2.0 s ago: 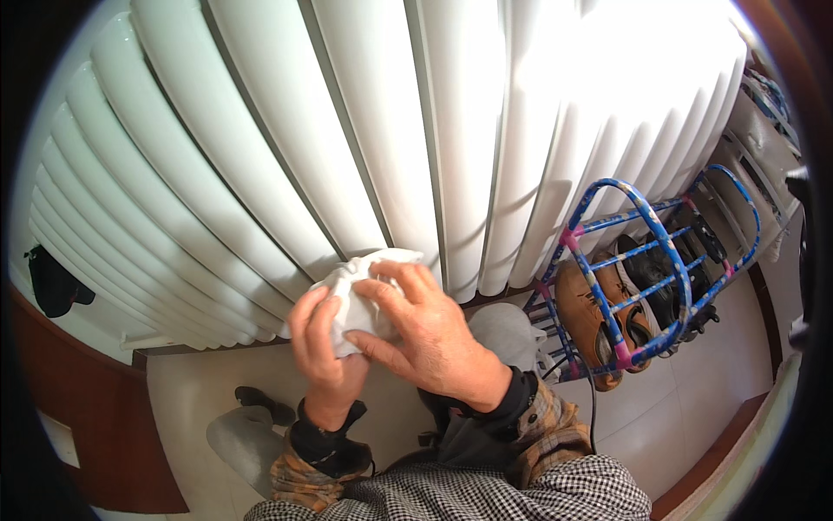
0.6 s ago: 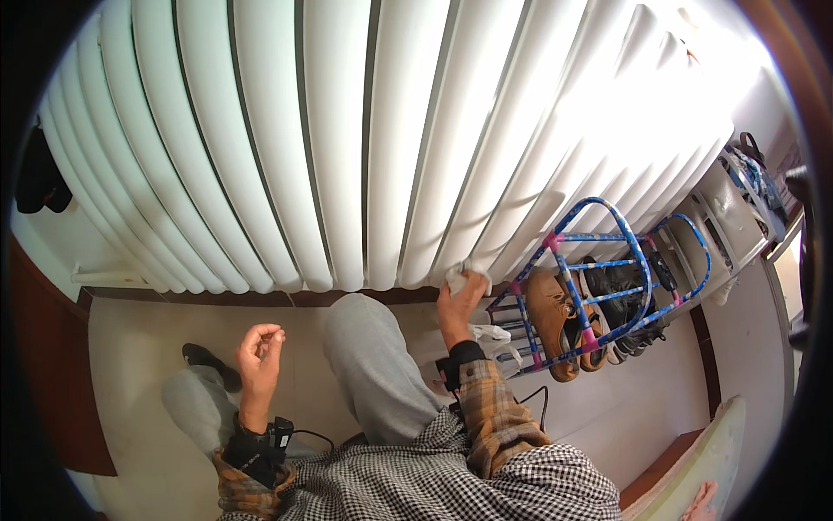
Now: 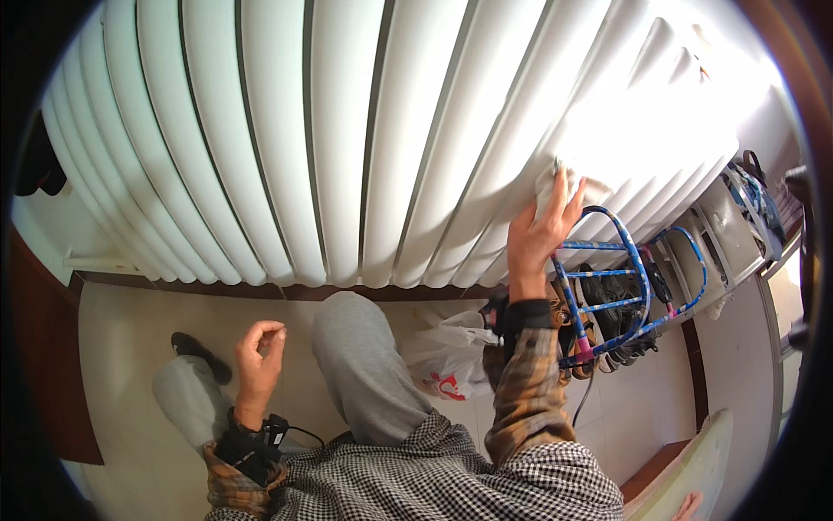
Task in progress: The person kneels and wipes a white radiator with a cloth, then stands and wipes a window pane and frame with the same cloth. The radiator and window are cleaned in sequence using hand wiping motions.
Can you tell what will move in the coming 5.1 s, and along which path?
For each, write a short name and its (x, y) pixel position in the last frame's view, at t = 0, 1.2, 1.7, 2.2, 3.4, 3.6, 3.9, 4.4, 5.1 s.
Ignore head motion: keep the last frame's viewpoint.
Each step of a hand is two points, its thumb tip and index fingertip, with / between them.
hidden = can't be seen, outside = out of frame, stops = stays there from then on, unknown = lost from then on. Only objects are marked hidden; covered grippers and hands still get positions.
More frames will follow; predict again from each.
white cleaning cloth: (565, 190) (443, 295) (359, 296) (390, 285) (472, 283) (377, 289) (397, 255) (493, 239) (726, 155)
left hand: (282, 332)/(281, 329) (260, 332)/(259, 330) (249, 334)/(249, 332) (220, 351)/(222, 349) (202, 350)/(208, 348) (203, 347)/(208, 345) (227, 330)/(232, 330) (252, 306)/(256, 307) (316, 259)/(294, 234)
right hand: (535, 206)/(559, 174) (443, 294)/(451, 288) (376, 288)/(372, 286) (393, 276)/(388, 274) (465, 283)/(463, 277) (371, 288)/(376, 279) (406, 273)/(421, 258) (478, 252)/(500, 235) (728, 174)/(746, 156)

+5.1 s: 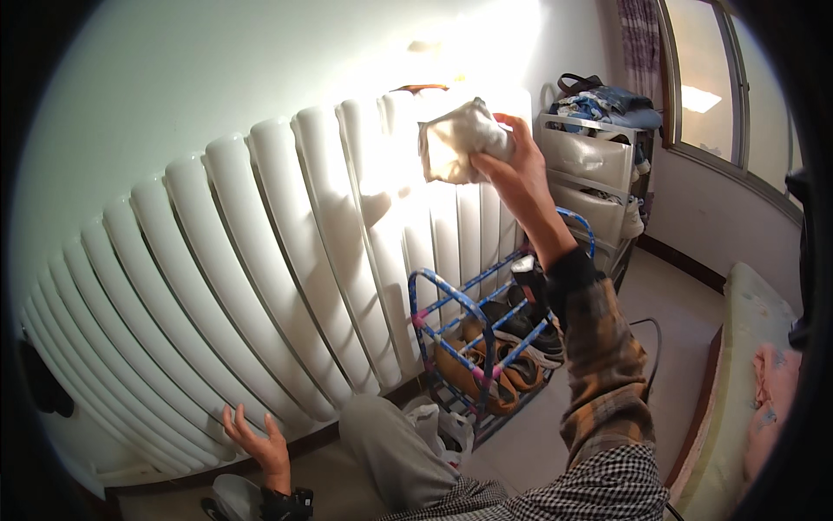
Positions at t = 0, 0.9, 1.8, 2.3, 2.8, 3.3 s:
white cleaning cloth: (462, 143) (448, 136) (506, 155) (515, 126) (487, 170) (515, 157)
left hand: (265, 417)/(241, 406) (291, 351)/(265, 338) stops
right hand: (470, 157)/(485, 118) (452, 153)/(469, 132) (491, 170)/(505, 156) (507, 136)/(515, 126) (475, 177)/(485, 164) (505, 170)/(522, 155)

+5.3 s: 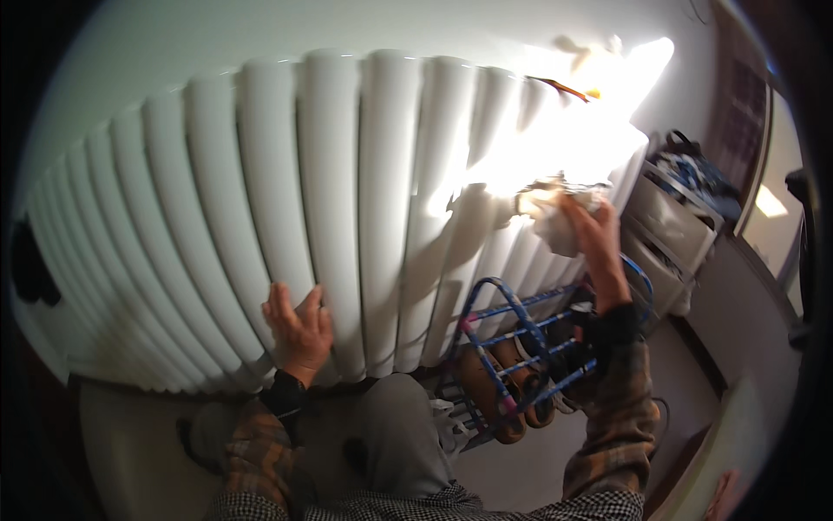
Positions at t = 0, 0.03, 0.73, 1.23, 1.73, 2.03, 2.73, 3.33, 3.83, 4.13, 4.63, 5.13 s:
white cleaning cloth: (560, 215) (565, 212) (266, 368) (211, 414) (194, 428) (194, 446) (128, 425) (158, 473) (165, 444) (190, 477) (139, 468) (105, 463)
left hand: (321, 309)/(312, 288) (323, 312)/(314, 292) (255, 402)/(256, 351) (184, 409)/(199, 419) (194, 437)/(177, 426) (208, 459)/(169, 424) (142, 424)/(120, 415) (145, 482)/(149, 470) (142, 494)/(153, 493) (149, 498)/(158, 491) outside unknown
right hand: (562, 204)/(558, 206) (570, 208)/(567, 206) (280, 388)/(270, 348) (213, 400)/(211, 394) (197, 402)/(199, 411) (178, 407)/(181, 411) (152, 465)/(130, 415) (173, 477)/(142, 462) (175, 439)/(156, 435) (198, 473)/(181, 468) (145, 465)/(132, 461) (106, 465)/(105, 466)

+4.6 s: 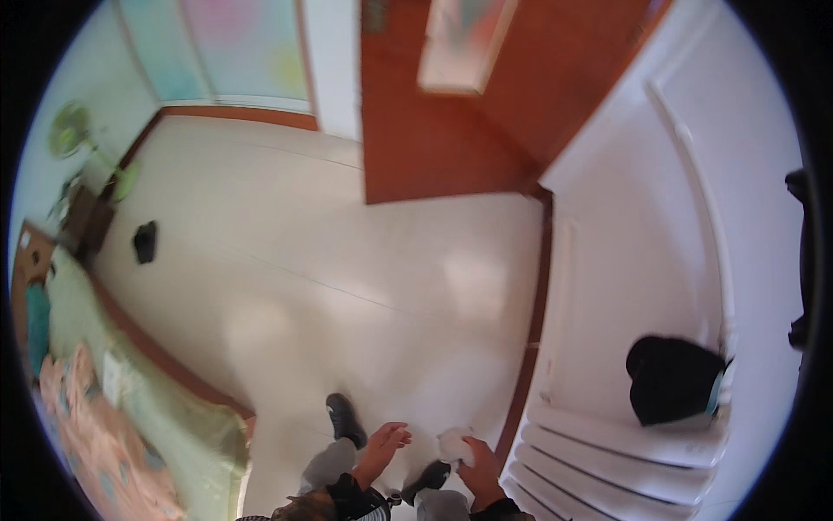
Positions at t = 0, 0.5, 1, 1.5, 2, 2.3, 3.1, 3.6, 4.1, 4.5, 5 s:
white cleaning cloth: (456, 445) (461, 421) (313, 329) (247, 354) (201, 443) (173, 457) outside outside hidden hidden hidden
left hand: (397, 428)/(403, 424) (232, 476)/(237, 479) outside outside outside outside outside outside outside unknown
right hand: (458, 460)/(463, 439) (458, 432)/(459, 407) (328, 339)/(314, 322) (259, 356)/(249, 346) (203, 443)/(196, 436) (175, 455)/(171, 451) outside/(191, 518) outside unknown

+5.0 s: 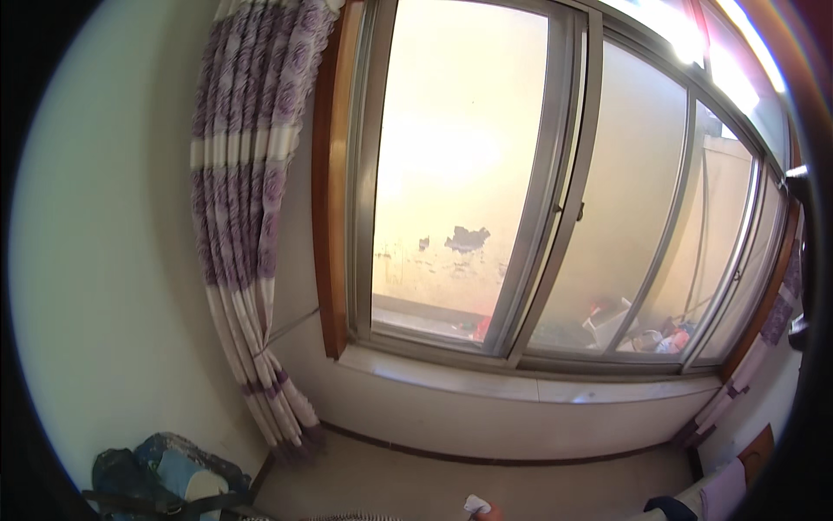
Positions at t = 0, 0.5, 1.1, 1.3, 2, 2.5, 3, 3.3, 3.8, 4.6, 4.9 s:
white cleaning cloth: (476, 505) (470, 332) (457, 88) (395, 131) (454, 64) (503, 104) (497, 65) (543, 87) (546, 145) (470, 188) (499, 129)
left hand: (332, 518)/(324, 518) (341, 452)/(334, 453) (365, 381)/(365, 382) (364, 384)/(363, 382) (365, 379)/(361, 380) (368, 373)/(363, 373) (372, 368)/(367, 369) (375, 369)/(371, 369) (375, 370)/(371, 370) (372, 378)/(368, 378) (371, 381)/(367, 382)
right hand: (472, 513)/(479, 507) (468, 340)/(478, 327) (454, 105)/(455, 84) (409, 138)/(392, 125) (469, 77)/(456, 69) (520, 122)/(508, 110) (514, 79)/(504, 68) (551, 108)/(544, 91) (545, 166)/(542, 143) (484, 200)/(469, 184) (496, 153)/(490, 132)

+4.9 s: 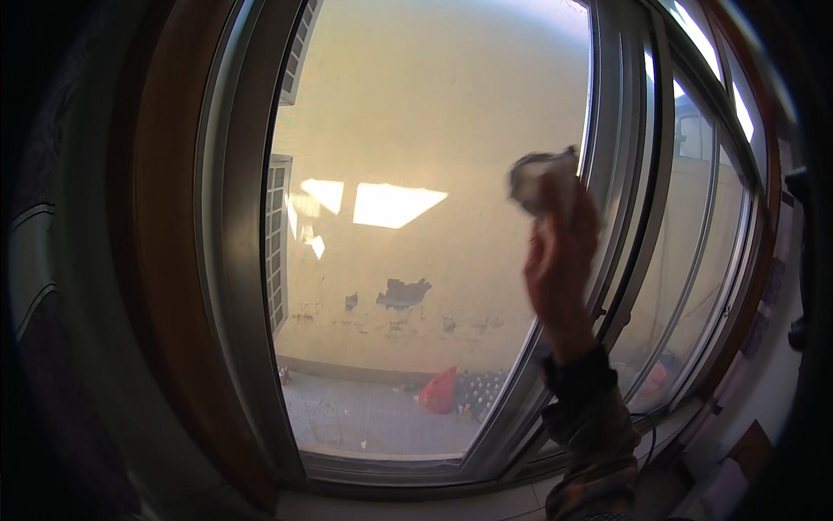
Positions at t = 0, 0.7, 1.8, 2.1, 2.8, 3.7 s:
white cleaning cloth: (541, 181) (394, 204) (428, 342) (464, 369) (596, 300) (467, 433)
metal-framed sliding window pane: (445, 208) (445, 208) (445, 208) (445, 208) (445, 208) (444, 267)
left hand: (322, 515)/(316, 513) outside outside (285, 481)/(259, 459) (272, 427)/(266, 422) (283, 433)/(272, 426)
right hand: (526, 231)/(525, 187) (423, 246)/(400, 211) (422, 368)/(417, 341) (465, 390)/(462, 367) (578, 335)/(585, 306) (463, 444)/(458, 427)

